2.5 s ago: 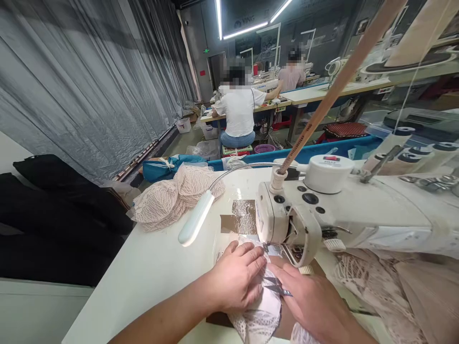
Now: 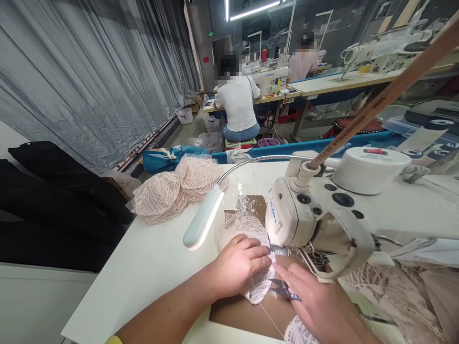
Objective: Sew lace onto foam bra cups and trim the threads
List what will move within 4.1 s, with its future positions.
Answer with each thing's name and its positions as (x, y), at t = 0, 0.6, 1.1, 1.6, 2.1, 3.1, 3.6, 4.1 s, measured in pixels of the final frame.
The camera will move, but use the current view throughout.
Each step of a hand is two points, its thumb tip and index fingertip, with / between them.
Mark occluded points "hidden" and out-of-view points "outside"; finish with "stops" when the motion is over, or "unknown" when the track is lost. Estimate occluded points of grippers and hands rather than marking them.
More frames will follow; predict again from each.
pale pink lace bra cup: (250, 258) (250, 250) (227, 275) (157, 298) (147, 199) (153, 195) stops
pale pink lace bra cup: (299, 333) (299, 333) (240, 293) (207, 271) (193, 177) stops
metal thread snips: (284, 290) hidden hidden (218, 255) hidden hidden hidden hidden
left hand: (264, 272)/(272, 263) (253, 262)/(268, 246) (224, 278)/(229, 276) (148, 279)/(144, 281) (162, 206)/(159, 187) (203, 224)/(197, 218) unknown

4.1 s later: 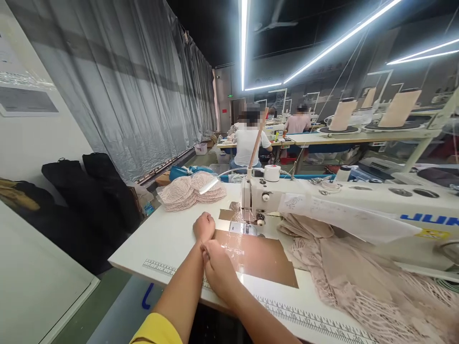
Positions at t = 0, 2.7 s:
left hand: (213, 217)/(209, 214) (201, 253)/(213, 240)
right hand: (200, 254)/(199, 256) (217, 254)/(215, 254)

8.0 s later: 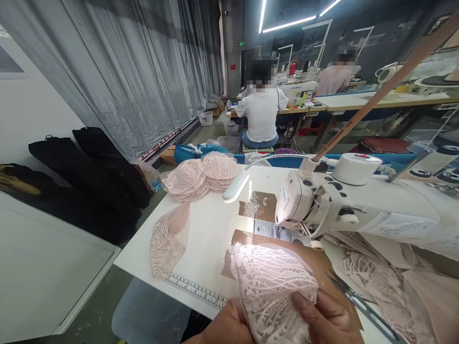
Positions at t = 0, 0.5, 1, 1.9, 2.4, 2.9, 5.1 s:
lace and mesh piece with foam pad: (274, 290) (260, 316) (256, 318) (270, 316) (245, 231) (257, 267) (185, 235)
lace and mesh piece with foam pad: (169, 242) (169, 242) (169, 242) (169, 242) (169, 242) (169, 242) (181, 277)
left hand: outside/(278, 343) (262, 340)/(266, 298) (258, 308)/(253, 299) (278, 295)/(270, 296) (261, 237)/(260, 246) (276, 253)/(278, 258) (171, 265)/(183, 260)

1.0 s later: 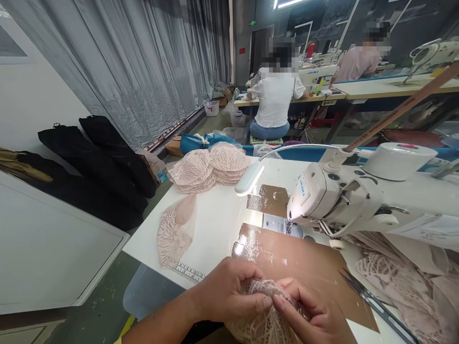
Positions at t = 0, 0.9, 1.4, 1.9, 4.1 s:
lace and mesh piece with foam pad: (265, 313) (280, 313) (254, 225) (264, 262) (192, 227)
lace and mesh piece with foam pad: (176, 231) (176, 231) (176, 231) (176, 231) (189, 270)
left hand: (270, 306)/(264, 296) (293, 294)/(282, 294) (271, 233)/(270, 241) (288, 249)/(289, 254) (179, 258)/(191, 253)
right hand: (276, 295)/(281, 317) (291, 284)/(299, 302) (326, 265)/(314, 264) (310, 265)/(286, 253) (261, 301)/(258, 242)

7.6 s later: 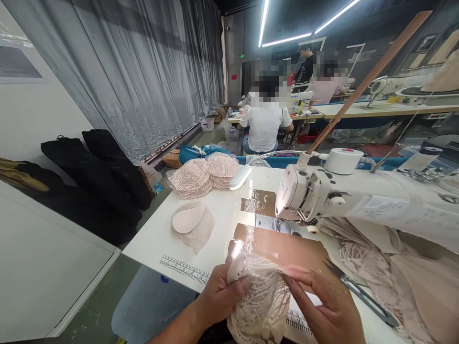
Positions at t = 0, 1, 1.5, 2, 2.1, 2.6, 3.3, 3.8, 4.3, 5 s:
lace and mesh piece with foam pad: (260, 298) (276, 288) (278, 290) (262, 299) (264, 297) (264, 293) (271, 287) (234, 216) (254, 231) (257, 233)
left hand: (250, 278)/(263, 282) (238, 281)/(237, 280) (247, 300)/(245, 299) (267, 314)/(259, 296) (268, 310)/(259, 295) (269, 267)/(262, 279) (277, 266)/(271, 281) (227, 202)/(220, 214) (290, 254)/(288, 262) (277, 235)/(281, 236)
right hand: (289, 278)/(286, 281) (294, 279)/(287, 273) (299, 272)/(297, 272) (270, 282)/(270, 297) (271, 277)/(273, 295) (271, 265)/(274, 275) (278, 264)/(282, 282) (311, 251)/(306, 254) (294, 245)/(279, 246) (298, 249)/(277, 235)

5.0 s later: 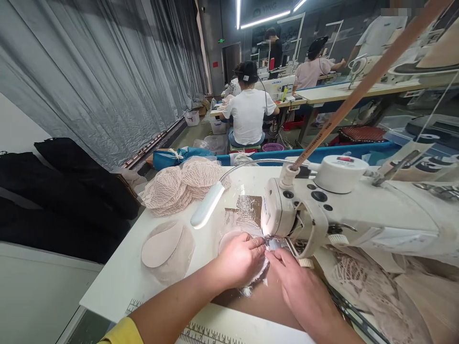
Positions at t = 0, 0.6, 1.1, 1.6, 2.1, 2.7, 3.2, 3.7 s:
lace and mesh piece with foam pad: (242, 254) (241, 243) (239, 241) (249, 284) (252, 292) (253, 306) (251, 301) (242, 276)
left hand: (264, 257)/(270, 256) (259, 249)/(265, 243) (240, 254)/(253, 246) (242, 272)/(252, 259) (252, 271)/(260, 255) (261, 284)/(266, 271) (261, 270)/(270, 255) (250, 264)/(265, 253)
right hand: (290, 270)/(266, 252) (290, 271)/(265, 252) (282, 272)/(265, 257) (263, 320)/(275, 327) (284, 285)/(276, 285) (290, 281)/(274, 277) (290, 272)/(268, 256) (289, 268)/(271, 255)

